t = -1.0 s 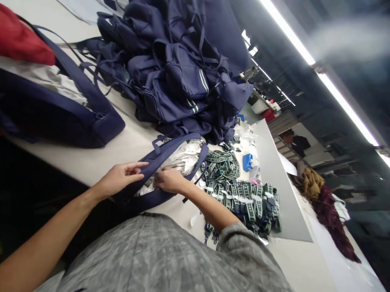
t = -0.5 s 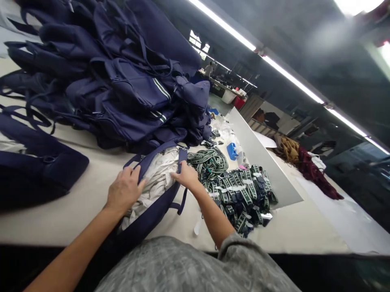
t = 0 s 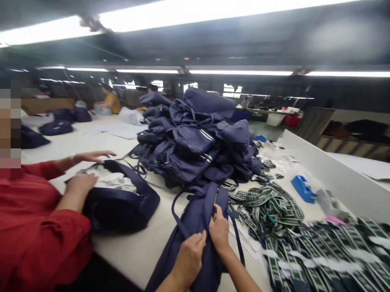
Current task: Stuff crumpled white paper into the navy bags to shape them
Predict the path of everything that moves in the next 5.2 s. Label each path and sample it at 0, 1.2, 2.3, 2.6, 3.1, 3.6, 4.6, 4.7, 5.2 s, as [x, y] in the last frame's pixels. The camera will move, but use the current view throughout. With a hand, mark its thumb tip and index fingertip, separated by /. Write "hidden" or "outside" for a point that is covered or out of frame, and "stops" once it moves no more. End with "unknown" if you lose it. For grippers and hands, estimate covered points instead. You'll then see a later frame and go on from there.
navy bag with handles: [196, 235] [203, 243] [198, 245] [201, 230] [200, 245] [201, 250] [179, 272] [177, 276] [177, 270]
crumpled white paper: hidden [217, 231] [203, 232] [199, 230] [200, 230] [204, 233] [195, 274] [192, 272] [186, 249]
left hand: [198, 240]/[207, 229] [201, 253]/[213, 240] [180, 250]/[192, 238] [171, 234]/[181, 220] [181, 222]/[187, 212] [186, 233]/[195, 220] [183, 255]/[193, 250] [182, 252]/[193, 247] [176, 241]/[184, 233]
right hand: [213, 214]/[213, 203] [230, 191]/[226, 191] [228, 192]/[229, 195] [224, 193]/[226, 198] [223, 193]/[231, 198] [227, 192]/[231, 193] [230, 205]/[233, 213] [235, 205]/[238, 211] [221, 212]/[222, 209]

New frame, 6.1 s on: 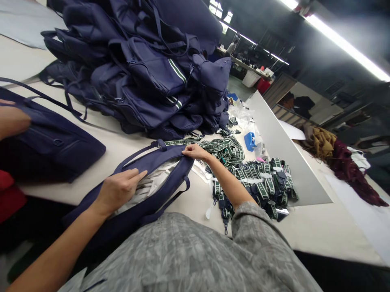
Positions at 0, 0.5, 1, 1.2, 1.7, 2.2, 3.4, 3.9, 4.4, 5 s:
navy bag with handles: [139, 195] [137, 189] [142, 189] [137, 191] [133, 194] [138, 191] [152, 178] [152, 180] [158, 177] [149, 182]
crumpled white paper: [148, 185] [116, 188] [141, 184] [135, 187] [131, 190] [136, 189] [140, 180] [127, 181] hidden hidden
left hand: [137, 178]/[146, 173] [164, 166]/[166, 160] [128, 179]/[123, 162] [103, 196]/[96, 181] [103, 209]/[100, 193] [106, 185]/[110, 186] [185, 148]/[183, 148] [187, 148]/[182, 146] [190, 146]/[185, 145] [103, 170]/[104, 173]
right hand: [181, 153]/[188, 155] [176, 150]/[182, 153] [180, 152]/[186, 155] [180, 155]/[184, 157] [176, 154]/[178, 159] [181, 151]/[182, 154] [183, 148]/[182, 152] [164, 157]/[163, 159] [94, 217]/[97, 220] [111, 207]/[117, 216]

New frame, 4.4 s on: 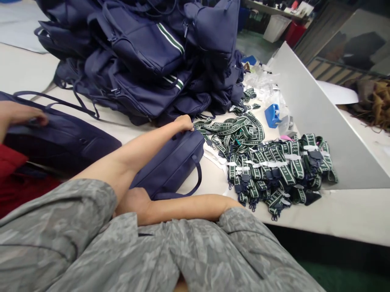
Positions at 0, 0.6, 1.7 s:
navy bag with handles: [165, 169] [154, 176] [163, 177]
left hand: [196, 132]/[190, 131] [113, 166]/[117, 167] [111, 201]/[115, 193]
right hand: [107, 211]/[113, 212] [122, 201]/[129, 208] unknown

